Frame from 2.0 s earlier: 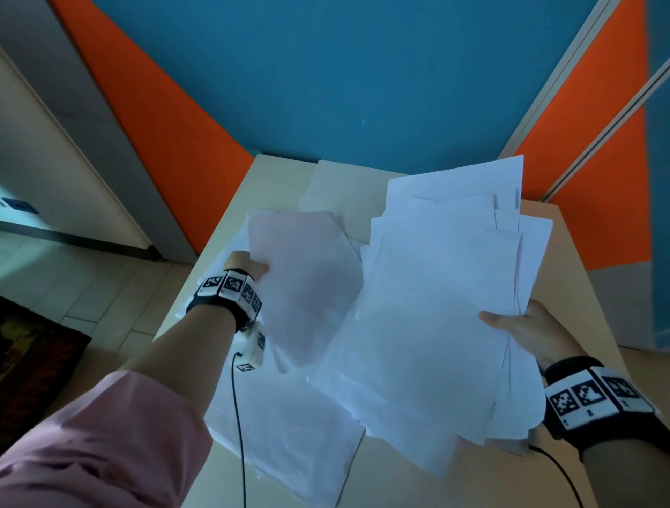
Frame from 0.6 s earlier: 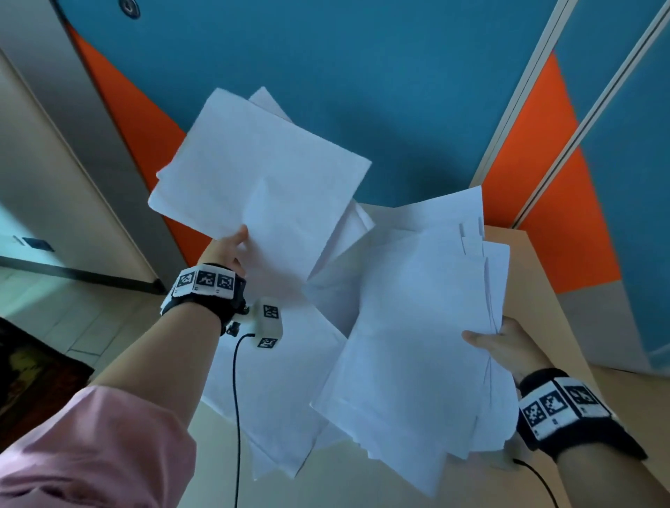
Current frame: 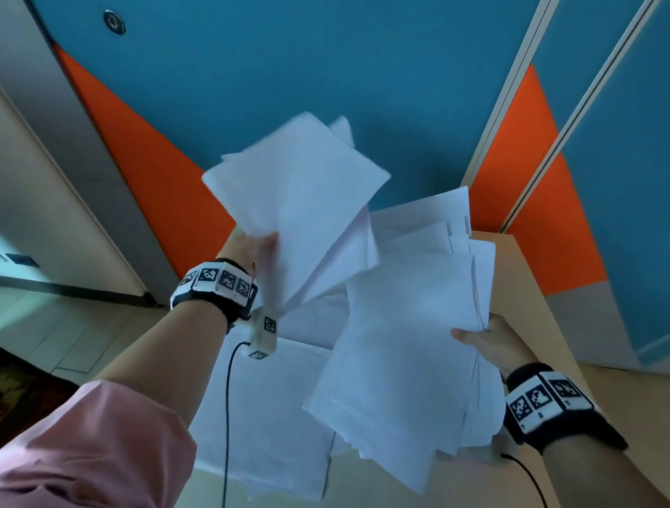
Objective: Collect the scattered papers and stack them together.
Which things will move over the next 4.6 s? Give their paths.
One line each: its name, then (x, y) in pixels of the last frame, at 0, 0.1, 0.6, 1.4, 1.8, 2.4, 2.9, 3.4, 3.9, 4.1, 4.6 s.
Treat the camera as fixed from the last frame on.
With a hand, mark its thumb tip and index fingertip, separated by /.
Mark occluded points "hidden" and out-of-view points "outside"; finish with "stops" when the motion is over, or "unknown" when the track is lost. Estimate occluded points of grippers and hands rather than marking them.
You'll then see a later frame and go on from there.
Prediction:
thick stack of white papers: (414, 340) (416, 348) (429, 314) (432, 322) (441, 328) (463, 335) (451, 338) (457, 343) (470, 333) (468, 324) (483, 317)
small fanned bunch of white sheets: (298, 204) (323, 243) (392, 334) hidden hidden hidden hidden hidden hidden hidden hidden
loose bunch of creased white sheets: (267, 414) (267, 414) (267, 414) (267, 407) (280, 390) (317, 376) (321, 374) (326, 373) (315, 306) (318, 302) (385, 321)
left hand: (276, 231)/(270, 234) (299, 256)/(286, 257) (360, 323)/(347, 313) (226, 405)/(161, 401) (210, 393)/(195, 387) (285, 367)/(258, 363) (285, 371)/(264, 371) (287, 355)/(264, 363) (265, 308)/(251, 309) (260, 296)/(254, 290) (318, 300)/(301, 298)
right hand: (447, 328)/(456, 324) (442, 321)/(454, 318) (456, 291)/(449, 306) (465, 323)/(465, 312) (479, 333)/(478, 321) (500, 340)/(503, 328) (487, 343)/(496, 333) (493, 348)/(497, 340) (507, 339)/(510, 326) (510, 331)/(512, 319) (496, 329)/(498, 323)

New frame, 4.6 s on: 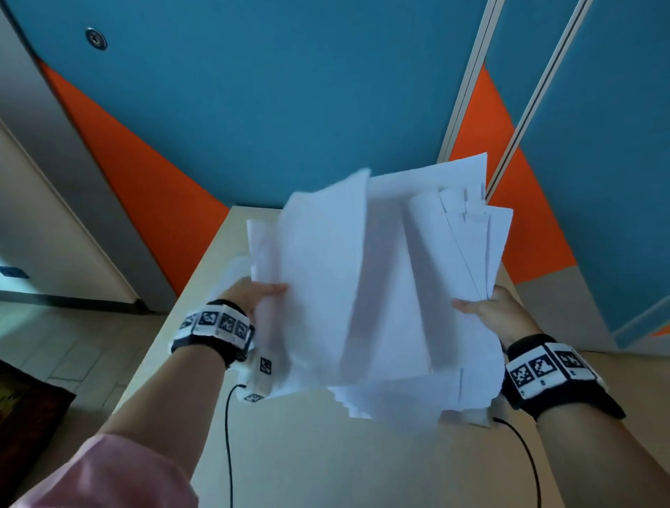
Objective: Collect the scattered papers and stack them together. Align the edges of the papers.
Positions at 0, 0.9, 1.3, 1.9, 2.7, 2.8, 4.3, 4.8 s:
thick stack of white papers: (440, 293) (394, 303) (406, 305) (425, 310) (431, 322) (427, 321) (350, 276) (345, 302)
few overlapping white sheets: (232, 274) (232, 274) (275, 346) (280, 388) (254, 325) (256, 314) hidden hidden
left hand: (292, 285)/(279, 287) (319, 303)/(315, 314) (268, 334)/(262, 328) (276, 367)/(267, 326) (219, 310)/(206, 311) (225, 305)/(219, 309) (308, 302)/(299, 268) (313, 312)/(303, 283)
right hand: (451, 303)/(453, 298) (422, 308)/(435, 300) (432, 301)/(448, 293) (461, 312)/(470, 304) (464, 319)/(480, 306) (462, 318)/(476, 307) (384, 314)/(389, 288) (371, 314)/(384, 291)

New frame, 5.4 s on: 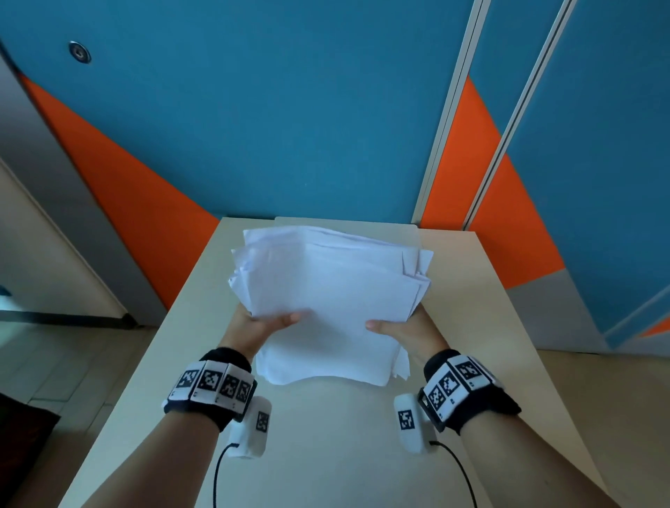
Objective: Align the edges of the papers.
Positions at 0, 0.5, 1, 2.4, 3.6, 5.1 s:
thick stack of white papers: (331, 304) (297, 272) (339, 345) (334, 315) (330, 317) (342, 278)
left hand: (303, 321)/(290, 294) (271, 294)/(278, 304) (257, 344)/(245, 299) (274, 315)/(265, 300) (273, 302)/(274, 294) (277, 323)/(271, 311)
right hand: (363, 327)/(373, 302) (395, 319)/(393, 311) (419, 331)/(408, 293) (403, 316)/(409, 300) (383, 327)/(391, 309) (390, 293)/(397, 277)

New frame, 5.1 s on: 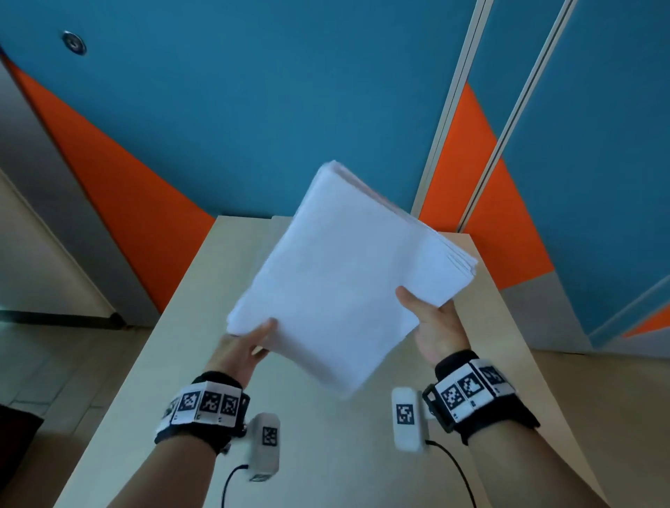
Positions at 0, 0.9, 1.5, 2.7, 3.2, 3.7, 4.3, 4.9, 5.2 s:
thick stack of white papers: (345, 278) (354, 332) (345, 333) (358, 309) (328, 281) (359, 328) (356, 333) (364, 324) (375, 311)
left hand: (280, 322)/(272, 310) (302, 308)/(279, 249) (297, 296)/(271, 255) (327, 334)/(318, 310) (315, 307)/(305, 303) (294, 316)/(267, 274) (302, 332)/(301, 319) (305, 313)/(308, 305) (341, 283)/(344, 279)
right hand: (395, 292)/(400, 277) (410, 280)/(416, 266) (397, 323)/(429, 256) (382, 343)/(389, 327) (388, 341)/(397, 346) (424, 322)/(418, 315) (401, 344)/(406, 330) (413, 337)/(420, 313) (401, 297)/(395, 248)

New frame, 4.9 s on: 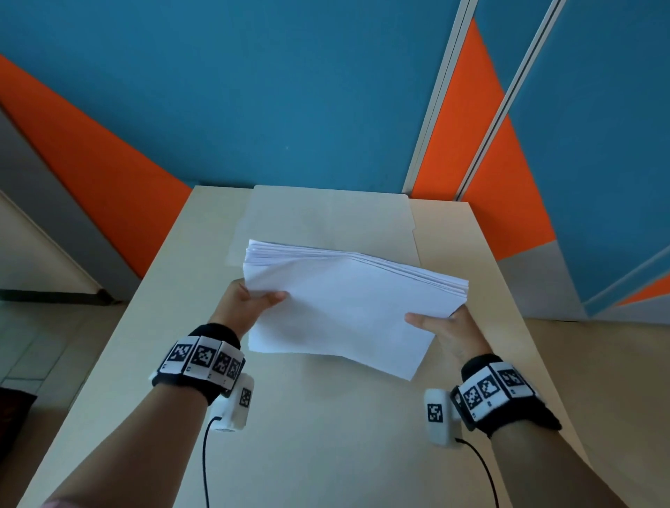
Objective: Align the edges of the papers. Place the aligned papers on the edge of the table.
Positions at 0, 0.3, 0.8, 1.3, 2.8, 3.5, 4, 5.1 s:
thick stack of white papers: (348, 307) (357, 296) (369, 280) (362, 286) (372, 280) (396, 330) (391, 368) (372, 353)
off-white file folder: (329, 222) hidden hidden hidden (315, 225) (315, 300) (311, 363) (306, 361)
left hand: (283, 295)/(285, 287) (319, 264)/(321, 260) (326, 276)/(321, 251) (319, 288)/(320, 278) (256, 262)/(246, 257) (189, 338)/(179, 331) (168, 427)/(158, 412) (165, 421)/(163, 409)
right hand: (401, 321)/(410, 295) (387, 280)/(380, 223) (424, 279)/(412, 266) (390, 307)/(395, 290) (400, 291)/(396, 297) (434, 359)/(423, 350) (428, 386)/(426, 385) (409, 371)/(425, 336)

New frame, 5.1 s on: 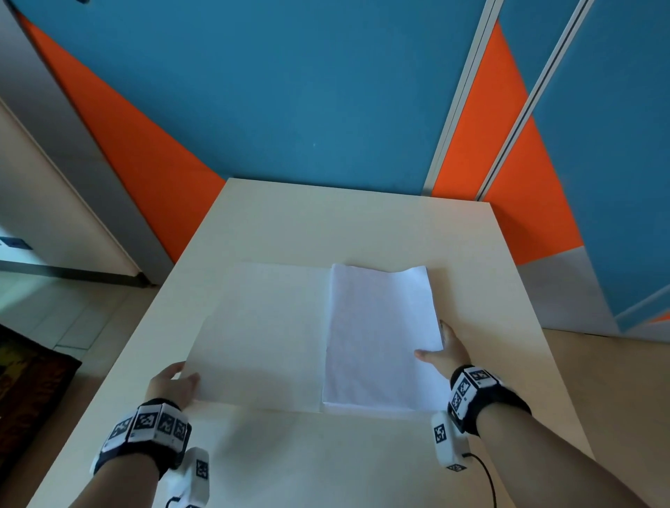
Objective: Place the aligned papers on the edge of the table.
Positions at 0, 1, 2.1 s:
off-white file folder: (319, 337) (376, 340) hidden
left hand: (194, 378)/(192, 369) (341, 356)/(342, 327) unknown
right hand: (416, 355)/(435, 325) (427, 330)/(420, 346) unknown

